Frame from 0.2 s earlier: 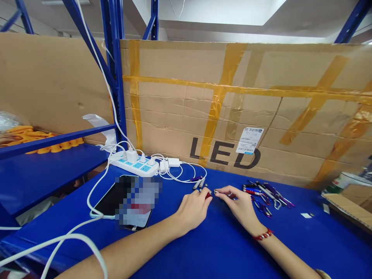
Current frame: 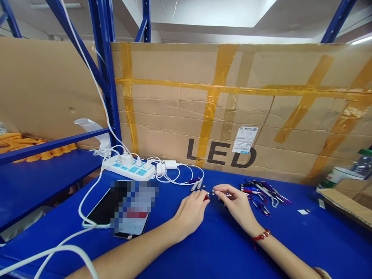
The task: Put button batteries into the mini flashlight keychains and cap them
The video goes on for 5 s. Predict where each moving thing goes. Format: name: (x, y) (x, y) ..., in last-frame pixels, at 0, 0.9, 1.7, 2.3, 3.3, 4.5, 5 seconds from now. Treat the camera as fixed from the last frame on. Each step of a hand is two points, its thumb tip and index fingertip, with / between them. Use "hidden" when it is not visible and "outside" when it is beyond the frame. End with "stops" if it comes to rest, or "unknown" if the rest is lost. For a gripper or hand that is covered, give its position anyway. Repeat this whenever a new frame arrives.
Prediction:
red mini flashlight: (206, 198) (212, 201) (211, 205) (212, 207) (210, 200) (209, 202) (210, 204)
silver button battery: (213, 191) (214, 198) (215, 204) (217, 207) hidden (215, 202) (215, 204)
left hand: (206, 199)/(208, 199) (210, 203)/(215, 200) (212, 207)/(212, 208) (213, 208)/(214, 211) (210, 202)/(215, 197) (210, 205)/(211, 205) (212, 208)/(217, 199)
right hand: (216, 191)/(214, 192) (215, 200)/(215, 200) (216, 206)/(219, 209) (215, 208)/(223, 213) (213, 199)/(218, 206) (217, 204)/(217, 206) (215, 205)/(220, 211)

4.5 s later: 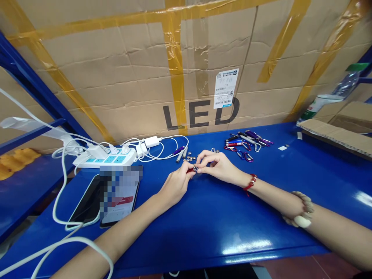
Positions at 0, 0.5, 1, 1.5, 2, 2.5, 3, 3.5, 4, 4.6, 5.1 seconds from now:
blue mini flashlight keychain: hidden hidden hidden hidden (210, 158) (211, 160) (210, 160) (208, 161) (210, 163) (215, 165) (215, 165)
left hand: (193, 171)/(194, 172) (194, 174)/(198, 164) (192, 171)/(197, 170) (192, 170)/(197, 170) (193, 170)/(198, 170) (194, 171)/(197, 170) (194, 171)/(198, 170) (195, 171)/(198, 170) (195, 170)/(198, 168) (193, 168)/(197, 164) (193, 167)/(196, 168)
right hand: (197, 170)/(198, 171) (196, 171)/(203, 174) (191, 166)/(201, 171) (196, 161)/(201, 168) (209, 148)/(208, 153) (218, 151)/(212, 151) (216, 153)/(209, 151) (214, 154)/(209, 153) (205, 156)/(199, 154) (201, 163)/(203, 161) (200, 158)/(198, 160)

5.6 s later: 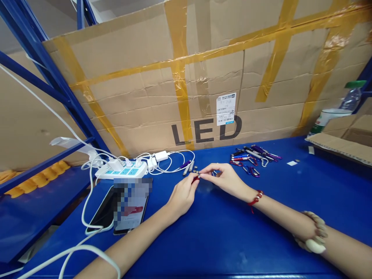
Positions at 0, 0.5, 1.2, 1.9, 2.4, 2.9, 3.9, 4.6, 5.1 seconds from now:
silver button battery: (199, 175) (199, 178) (203, 185) (202, 185) (200, 179) hidden hidden hidden hidden
right hand: (201, 174)/(199, 173) (200, 179)/(200, 179) (206, 183)/(206, 188) (202, 186)/(205, 187) (201, 182)/(205, 183) (199, 180)/(205, 182) (204, 180)/(201, 178) (207, 178)/(203, 178) (207, 177)/(203, 177)

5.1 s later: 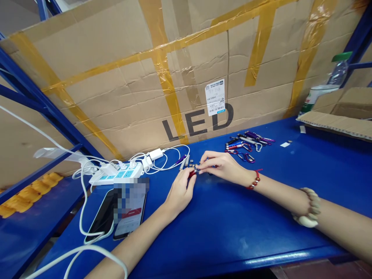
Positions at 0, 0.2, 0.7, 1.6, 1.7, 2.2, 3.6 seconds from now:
red mini flashlight: (192, 174) (193, 175) (196, 179) (193, 175) (193, 174) (192, 173) (182, 171)
blue mini flashlight keychain: hidden hidden hidden hidden hidden (206, 169) (209, 158)
left hand: (195, 175)/(197, 171) (195, 177)/(199, 172) (196, 181)/(202, 178) (194, 177)/(199, 170) (194, 176)/(199, 170) (193, 175)/(196, 170) (186, 170)/(186, 169)
right hand: (201, 170)/(198, 170) (201, 172)/(199, 173) (199, 181)/(204, 180) (197, 175)/(200, 175) (197, 174)/(200, 174) (200, 178)/(198, 168) (209, 160)/(210, 158)

